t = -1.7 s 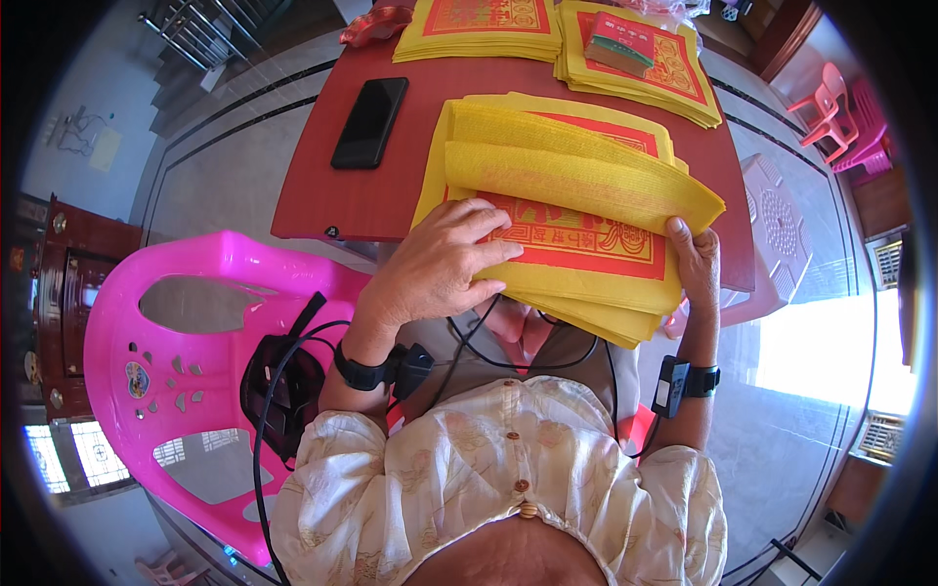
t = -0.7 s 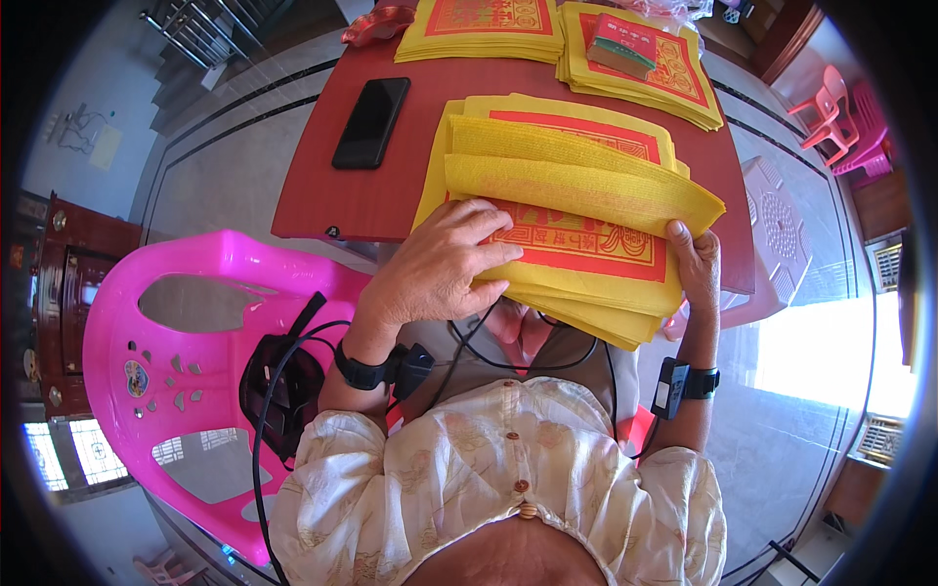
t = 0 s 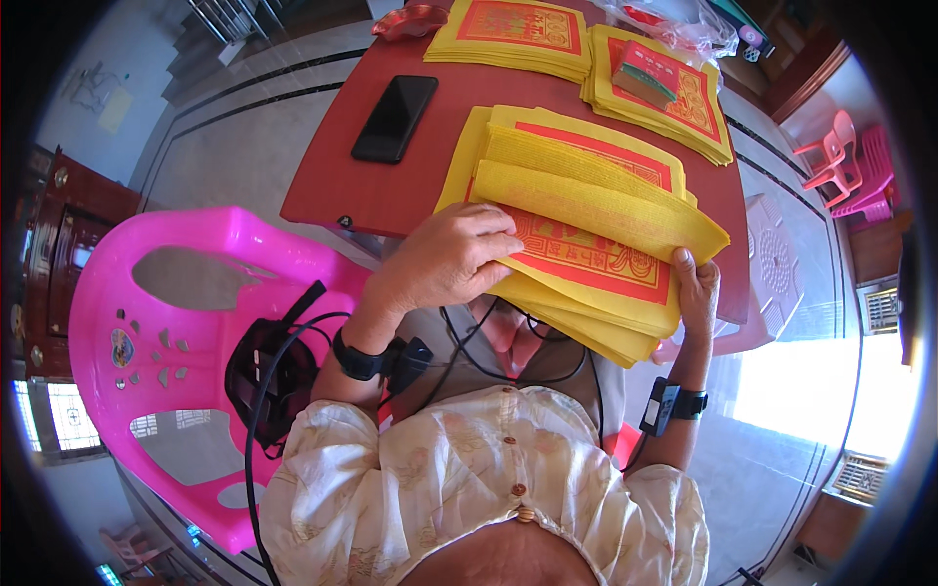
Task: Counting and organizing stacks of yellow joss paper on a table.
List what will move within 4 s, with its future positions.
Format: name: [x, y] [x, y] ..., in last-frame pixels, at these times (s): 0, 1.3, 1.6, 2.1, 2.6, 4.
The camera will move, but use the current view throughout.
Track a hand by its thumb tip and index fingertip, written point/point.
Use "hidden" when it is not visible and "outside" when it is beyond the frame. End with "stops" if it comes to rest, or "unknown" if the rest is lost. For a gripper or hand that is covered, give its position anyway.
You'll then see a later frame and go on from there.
left hand: [506, 268]/[516, 247] [486, 195]/[488, 185] [511, 251]/[520, 230] [503, 295]/[525, 255] [503, 288]/[525, 252] [489, 292]/[516, 255]
right hand: [679, 246]/[669, 245] [674, 255]/[676, 228] [678, 249]/[675, 234] [683, 244]/[680, 231] [682, 235]/[678, 223] [674, 245]/[672, 236]

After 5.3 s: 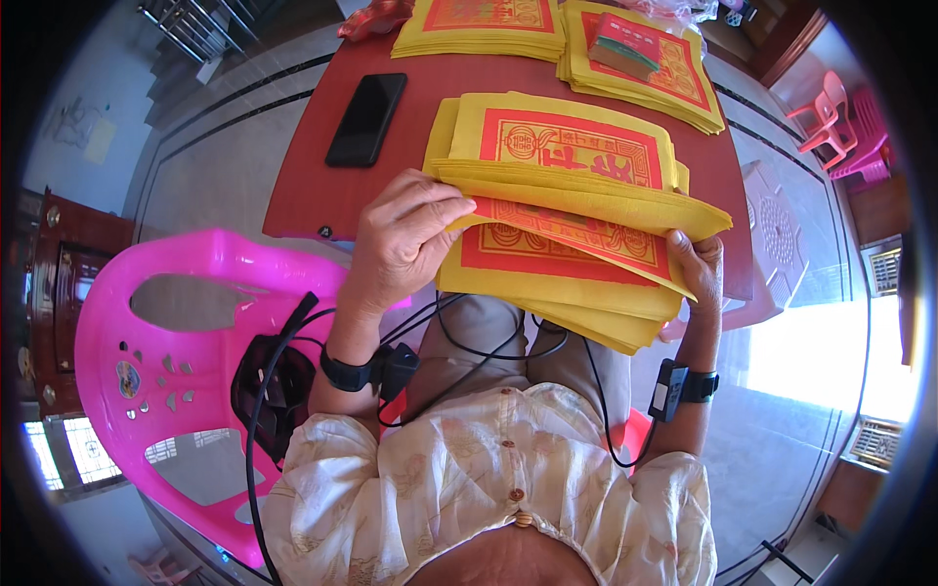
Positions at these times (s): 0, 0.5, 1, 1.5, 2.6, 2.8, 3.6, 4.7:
left hand: [465, 219]/[471, 201] [466, 193]/[462, 180] [463, 189]/[462, 178] [444, 184]/[437, 181] [474, 292]/[501, 245] [474, 292]/[500, 245] [481, 291]/[502, 245] [473, 265]/[483, 225]
right hand: [673, 226]/[668, 206] [732, 238]/[682, 198] [723, 303]/[689, 202] [662, 240]/[658, 215] [686, 212]/[729, 180] [688, 214]/[739, 186] [681, 219]/[677, 195] [679, 220]/[675, 196]

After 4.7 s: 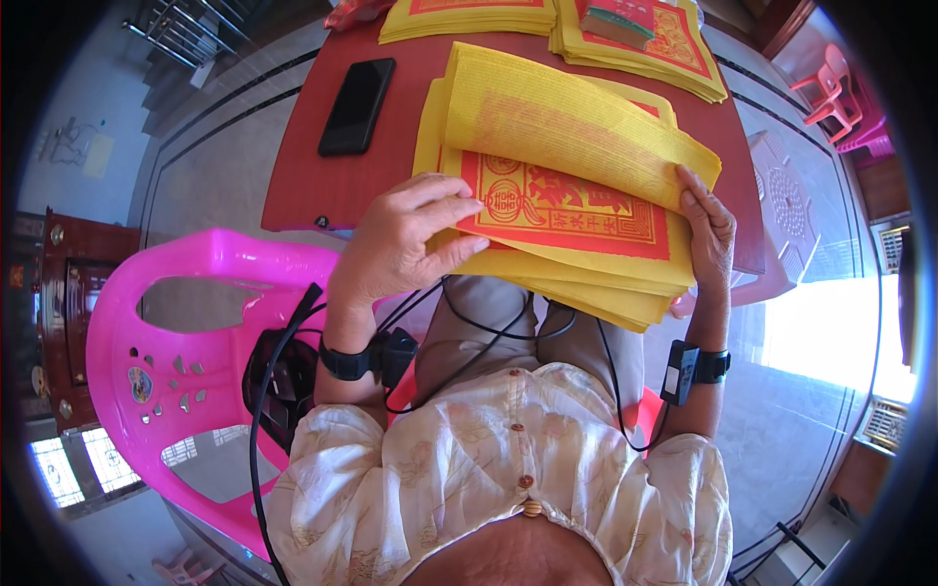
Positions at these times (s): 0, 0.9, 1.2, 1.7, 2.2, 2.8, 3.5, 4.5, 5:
left hand: [471, 246]/[478, 206] [442, 171]/[440, 156] [450, 185]/[448, 166] [489, 276]/[516, 233] [490, 275]/[509, 231] [490, 278]/[509, 232] [491, 267]/[511, 229] [448, 191]/[446, 180] [443, 170]/[443, 159]
right hand: [684, 192]/[679, 167] [676, 204]/[671, 177] [683, 191]/[675, 174] [690, 183]/[698, 149] [688, 186]/[681, 160] [686, 189]/[679, 163] [686, 189]/[678, 163] [728, 191]/[677, 165] [689, 213]/[674, 171]

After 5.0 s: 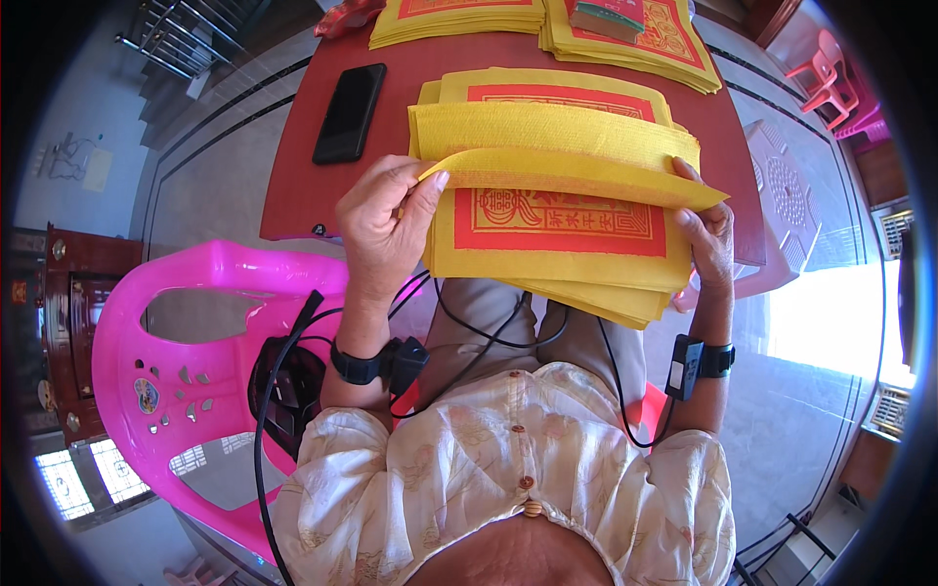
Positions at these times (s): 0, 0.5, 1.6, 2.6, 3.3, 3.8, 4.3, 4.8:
left hand: [435, 173]/[434, 163] [455, 193]/[454, 182] [481, 276]/[505, 232] [484, 256]/[485, 220] [442, 195]/[439, 182] [440, 174]/[433, 172] [422, 176]/[418, 157] [484, 279]/[504, 234]
right hand: [685, 206]/[669, 164] [682, 183]/[676, 157] [680, 180]/[676, 151] [680, 181]/[676, 152] [685, 183]/[676, 156] [720, 191]/[677, 160] [676, 191]/[667, 171] [678, 180]/[704, 135]

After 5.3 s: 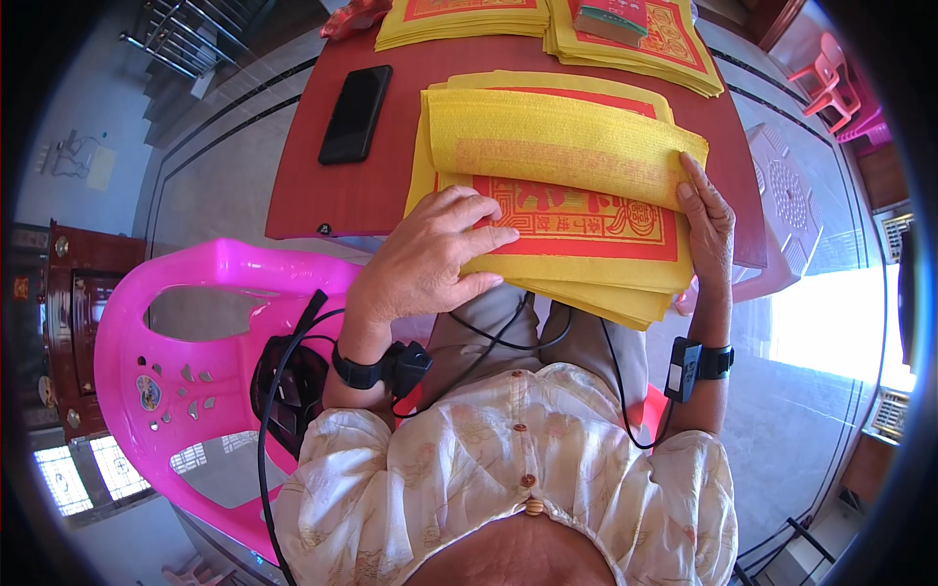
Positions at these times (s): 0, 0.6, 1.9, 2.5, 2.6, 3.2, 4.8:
left hand: [487, 279]/[513, 232] [501, 277]/[513, 232] [446, 193]/[447, 182] [441, 174]/[435, 169] [439, 174]/[435, 167] [493, 281]/[513, 238] [494, 274]/[514, 233]
right hand: [681, 185]/[680, 155] [682, 185]/[679, 156] [691, 186]/[678, 161] [681, 196]/[672, 167] [680, 195]/[673, 168] [682, 180]/[711, 138] [682, 185]/[678, 158]

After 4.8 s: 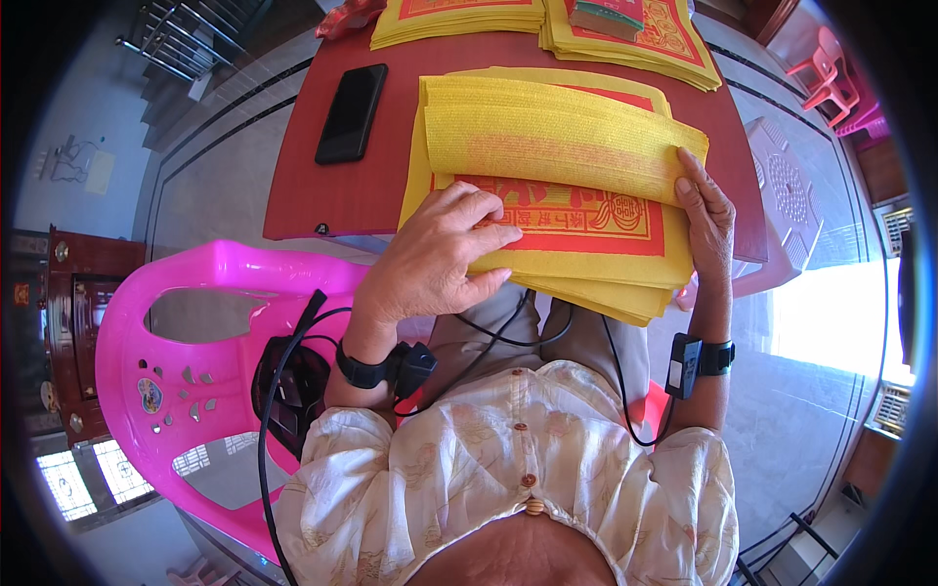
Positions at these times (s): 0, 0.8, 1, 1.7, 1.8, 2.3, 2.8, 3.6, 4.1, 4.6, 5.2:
left hand: [494, 272]/[513, 230] [471, 240]/[475, 205] [457, 218]/[461, 196] [447, 175]/[440, 173] [444, 176]/[438, 169] [488, 247]/[500, 221] [491, 274]/[519, 233] [491, 262]/[508, 226] [450, 234]/[459, 199] [450, 192]/[447, 181] [450, 177]/[445, 170]
right hand: [681, 179]/[677, 152] [684, 179]/[678, 153] [684, 179]/[677, 154] [680, 195]/[670, 159] [674, 194]/[671, 160] [686, 175]/[702, 134] [681, 176]/[675, 152] [681, 181]/[676, 154] [680, 184]/[675, 159] [681, 182]/[675, 157] [745, 194]/[680, 162]

